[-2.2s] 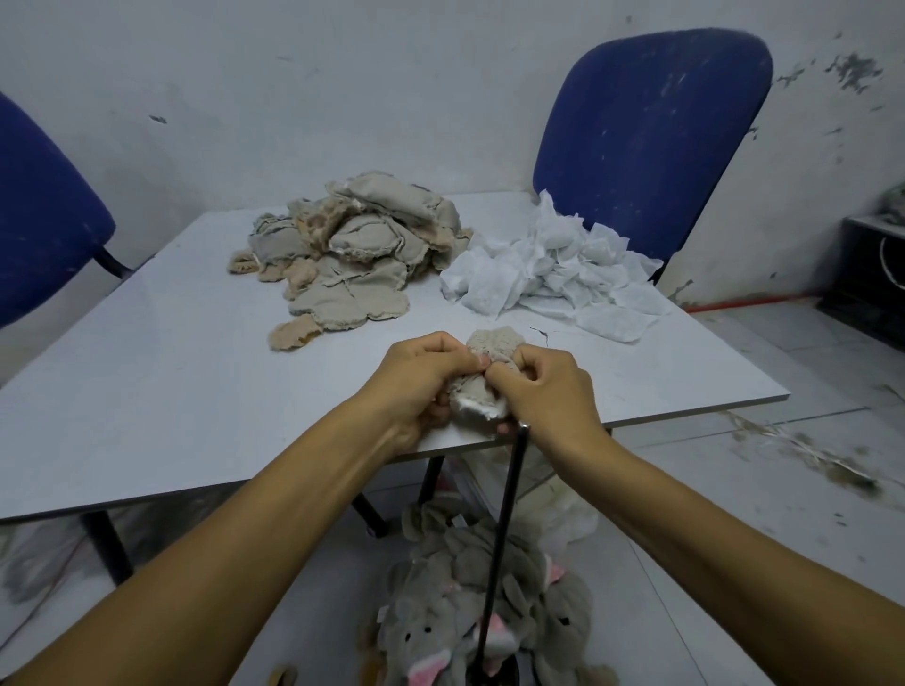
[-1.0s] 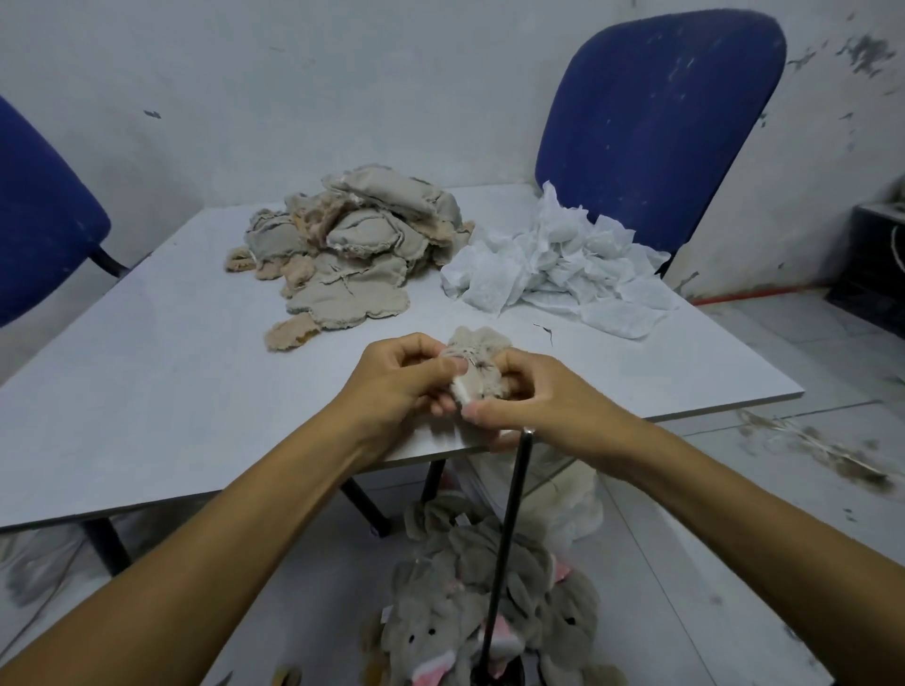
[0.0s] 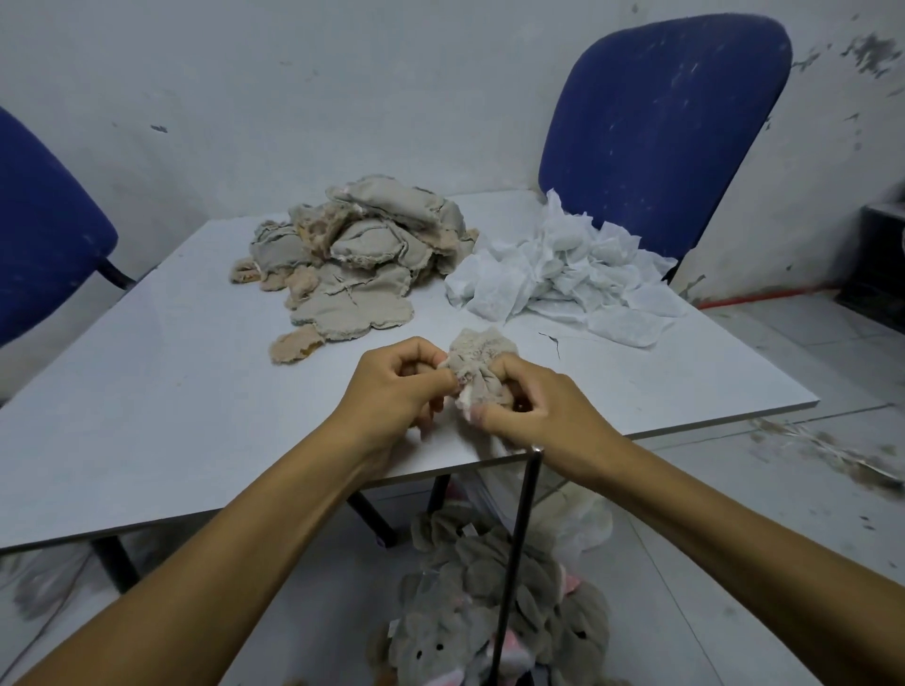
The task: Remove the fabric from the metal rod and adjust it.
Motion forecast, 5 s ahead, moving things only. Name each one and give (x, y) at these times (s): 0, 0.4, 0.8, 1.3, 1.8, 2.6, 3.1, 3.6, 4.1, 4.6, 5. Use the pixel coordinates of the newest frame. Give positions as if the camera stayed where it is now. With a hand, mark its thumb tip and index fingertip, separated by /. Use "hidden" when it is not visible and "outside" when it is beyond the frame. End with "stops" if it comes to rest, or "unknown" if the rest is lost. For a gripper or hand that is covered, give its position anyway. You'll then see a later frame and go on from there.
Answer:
grey plush elephant skin with pink hat: (479, 371) (479, 367) (476, 369) (481, 360) (478, 392) (477, 382) (468, 376) (515, 382) (490, 387) (519, 373) (517, 407)
left hand: (452, 384)/(450, 380) (457, 384)/(448, 381) (464, 381)/(447, 390) (460, 378)/(453, 386) (501, 437)/(497, 348) (481, 398)/(497, 372) (431, 373)/(456, 348) (509, 352)/(493, 345) (487, 327)/(490, 326) (486, 391)/(489, 327) (497, 482)/(471, 399)
right hand: (467, 408)/(492, 406) (468, 365)/(493, 391) (471, 378)/(494, 396) (477, 381)/(510, 403) (495, 368)/(511, 381) (496, 386)/(518, 393) (518, 359)/(509, 323) (531, 316)/(518, 301) (491, 351)/(516, 332) (544, 378)/(566, 340) (559, 437)/(554, 419)

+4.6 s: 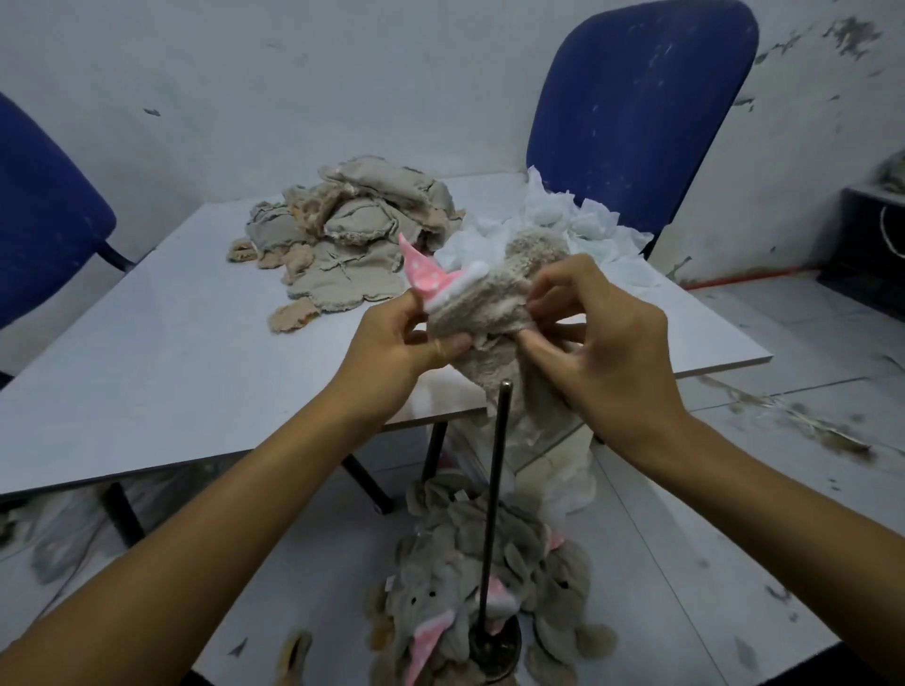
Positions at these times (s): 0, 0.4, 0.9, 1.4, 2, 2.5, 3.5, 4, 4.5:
grey plush elephant skin with pink hat: (495, 325) (490, 351) (480, 407) (491, 380) (492, 443) (509, 423) (501, 442) (500, 437) (484, 438)
left hand: (467, 345)/(468, 286) (472, 413)/(452, 349) (429, 441)/(470, 384) (452, 391)/(465, 370) (469, 458)/(457, 462) (503, 447)/(524, 427) (483, 463)/(470, 441) (498, 428)/(495, 422) (489, 408)/(486, 381)
right hand: (517, 328)/(535, 293) (527, 375)/(521, 357) (490, 458)/(497, 445) (517, 404)/(531, 373) (491, 458)/(495, 400) (496, 443)/(516, 444) (500, 456)/(499, 393) (507, 446)/(518, 431) (487, 456)/(497, 402)

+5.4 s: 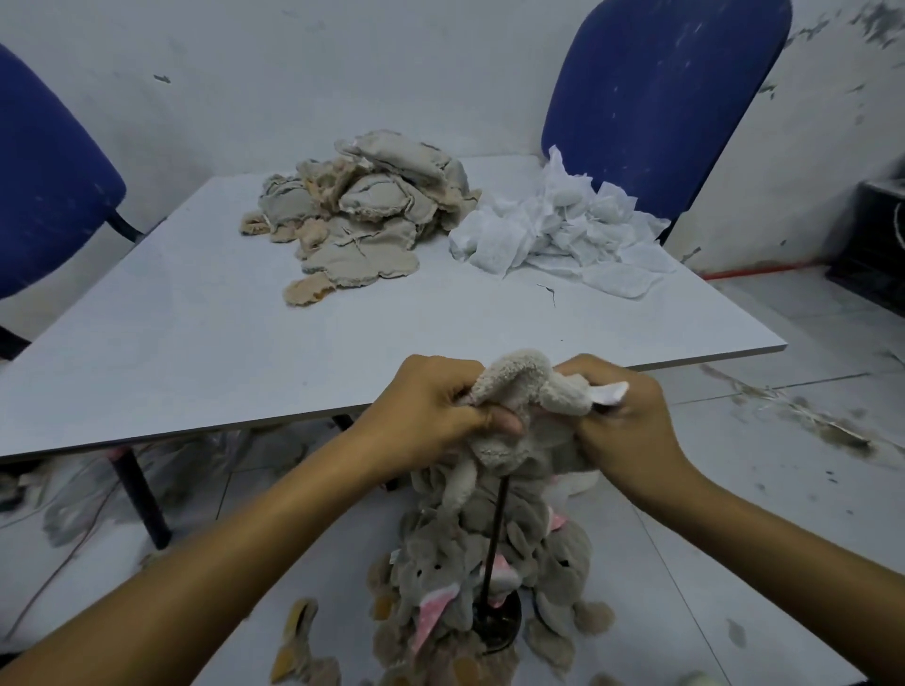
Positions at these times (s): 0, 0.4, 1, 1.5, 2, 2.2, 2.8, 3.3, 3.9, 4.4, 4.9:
grey plush elephant skin with pink hat: (518, 413) (512, 408) (506, 418) (506, 423) (467, 341) (477, 341) (495, 334) (472, 348) (464, 344) stops
thin white fabric piece: hidden hidden hidden hidden hidden hidden (530, 235) (499, 302) (491, 318) (489, 318) hidden
left hand: (514, 421)/(507, 414) (496, 461)/(495, 432) (480, 431)/(490, 392) (464, 432)/(476, 422) (407, 312)/(419, 263) (456, 305)/(465, 307) (482, 298)/(483, 294) (472, 310)/(479, 300) (465, 305)/(454, 298) (462, 296)/(451, 294) (461, 295)/(449, 293)
right hand: (540, 400)/(546, 407) (496, 446)/(533, 444) (518, 419)/(532, 404) (509, 449)/(540, 436) (514, 275)/(502, 259) (529, 289)/(500, 259) (531, 245)/(540, 238) (480, 315)/(478, 287) (472, 321)/(474, 319) (467, 309)/(461, 304) (466, 307)/(467, 322)

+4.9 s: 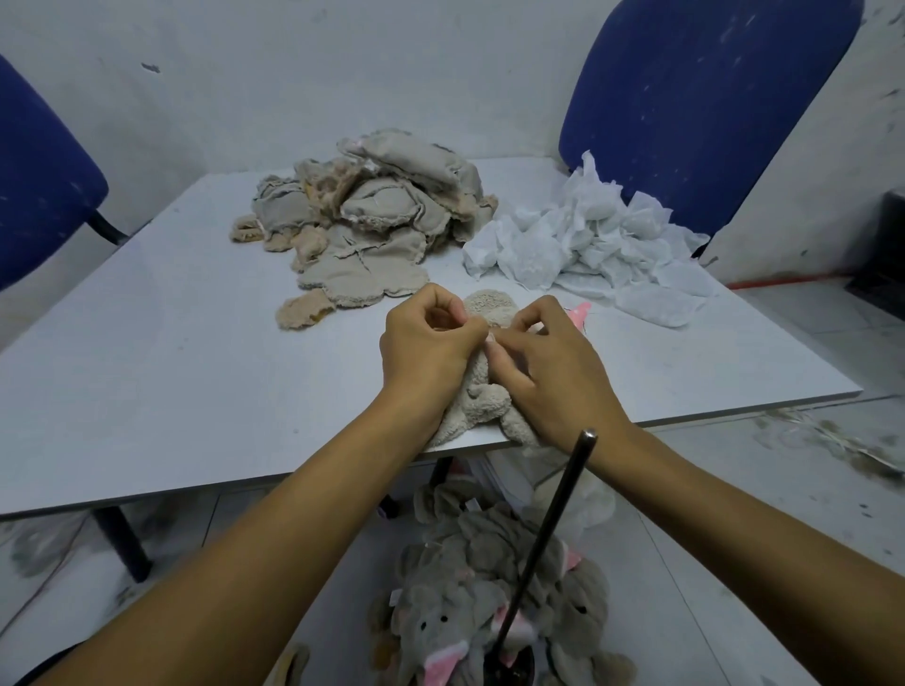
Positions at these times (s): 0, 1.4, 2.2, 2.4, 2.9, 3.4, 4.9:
grey plush elephant skin with pink hat: (482, 379) (485, 377) (486, 379) (489, 376) (498, 385) (508, 395) (533, 409)
left hand: (481, 326)/(469, 325) (478, 321)/(465, 331) (473, 325)/(465, 323) (481, 322)/(472, 318) (482, 315)/(469, 300) (521, 354)/(515, 312) (505, 343)/(516, 312)
right hand: (488, 341)/(487, 357) (489, 337)/(480, 323) (485, 343)/(476, 326) (492, 347)/(489, 323) (507, 339)/(499, 311) (517, 345)/(512, 312) (526, 358)/(535, 269)

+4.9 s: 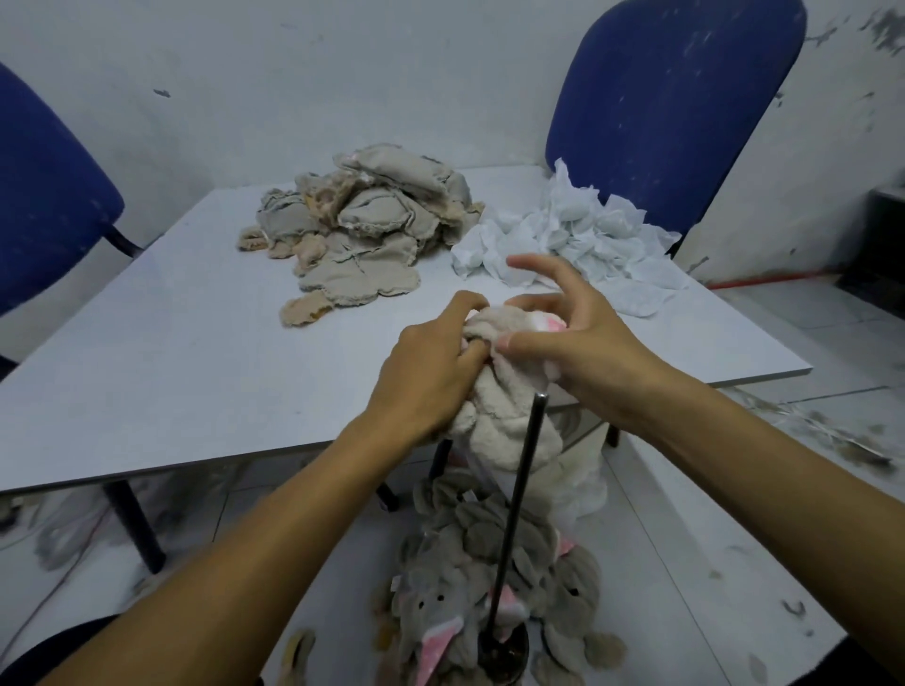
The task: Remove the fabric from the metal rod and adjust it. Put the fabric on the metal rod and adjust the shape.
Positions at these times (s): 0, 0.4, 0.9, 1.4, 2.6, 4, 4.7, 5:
grey plush elephant skin with pink hat: (505, 385) (501, 376) (504, 417) (498, 431) (480, 561) stops
small tan plush piece: (305, 308) (305, 308) (305, 308) (305, 308) (480, 355) (509, 333) (466, 409) hidden
left hand: (482, 330)/(491, 302) (498, 374)/(503, 306) (481, 404)/(478, 377) (465, 394)/(464, 380) (446, 367)/(461, 339) (506, 348)/(487, 358) (460, 344)/(463, 349) (382, 319)/(374, 316)
right hand: (498, 341)/(504, 262) (513, 346)/(523, 257) (552, 380)/(531, 302) (533, 403)/(511, 337) (483, 380)/(470, 333) (522, 341)/(545, 348) (523, 330)/(515, 310) (510, 337)/(500, 330)

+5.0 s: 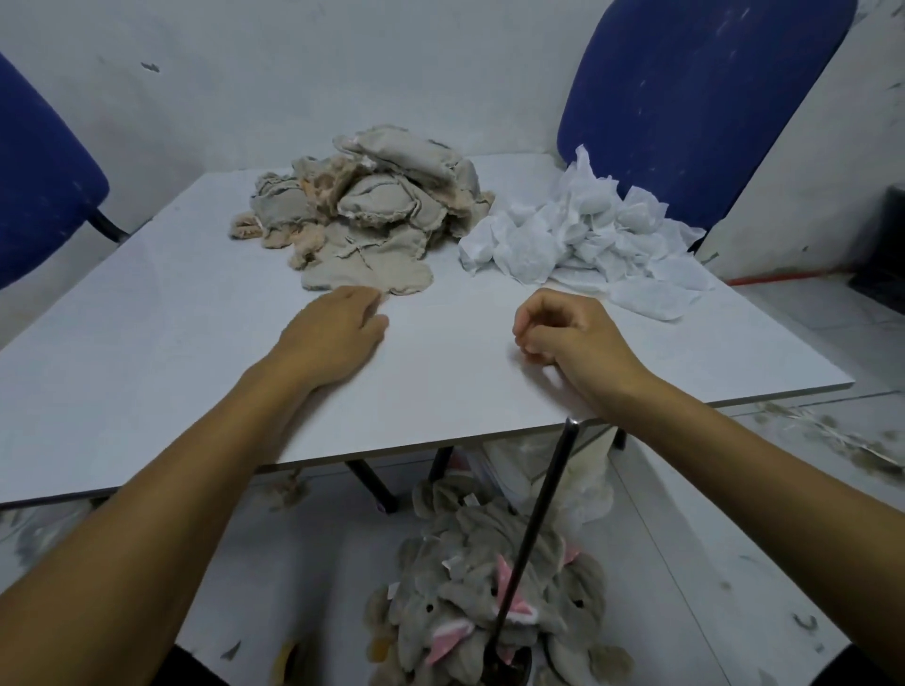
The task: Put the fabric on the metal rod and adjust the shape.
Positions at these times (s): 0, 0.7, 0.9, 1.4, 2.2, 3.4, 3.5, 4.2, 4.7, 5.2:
inside-out grey plush skin: (368, 266) (491, 387) (501, 391) (516, 372) (564, 452) (513, 335) (508, 337) (571, 452) (552, 509) (595, 319)
left hand: (385, 318)/(376, 314) (458, 368)/(473, 325) (477, 379)/(503, 357) (525, 373)/(485, 387) (521, 448)/(514, 462) (487, 310)/(472, 313) (488, 301)/(472, 314) (522, 469)/(512, 479) (533, 528)/(556, 475) (579, 338)/(554, 352)
right hand: (526, 341)/(515, 335) (487, 367)/(472, 331) (496, 376)/(504, 352) (505, 365)/(532, 373) (566, 476)/(589, 470) (517, 315)/(504, 323) (515, 320)/(497, 334) (562, 478)/(578, 450) (569, 542)/(577, 554) (592, 366)/(610, 363)

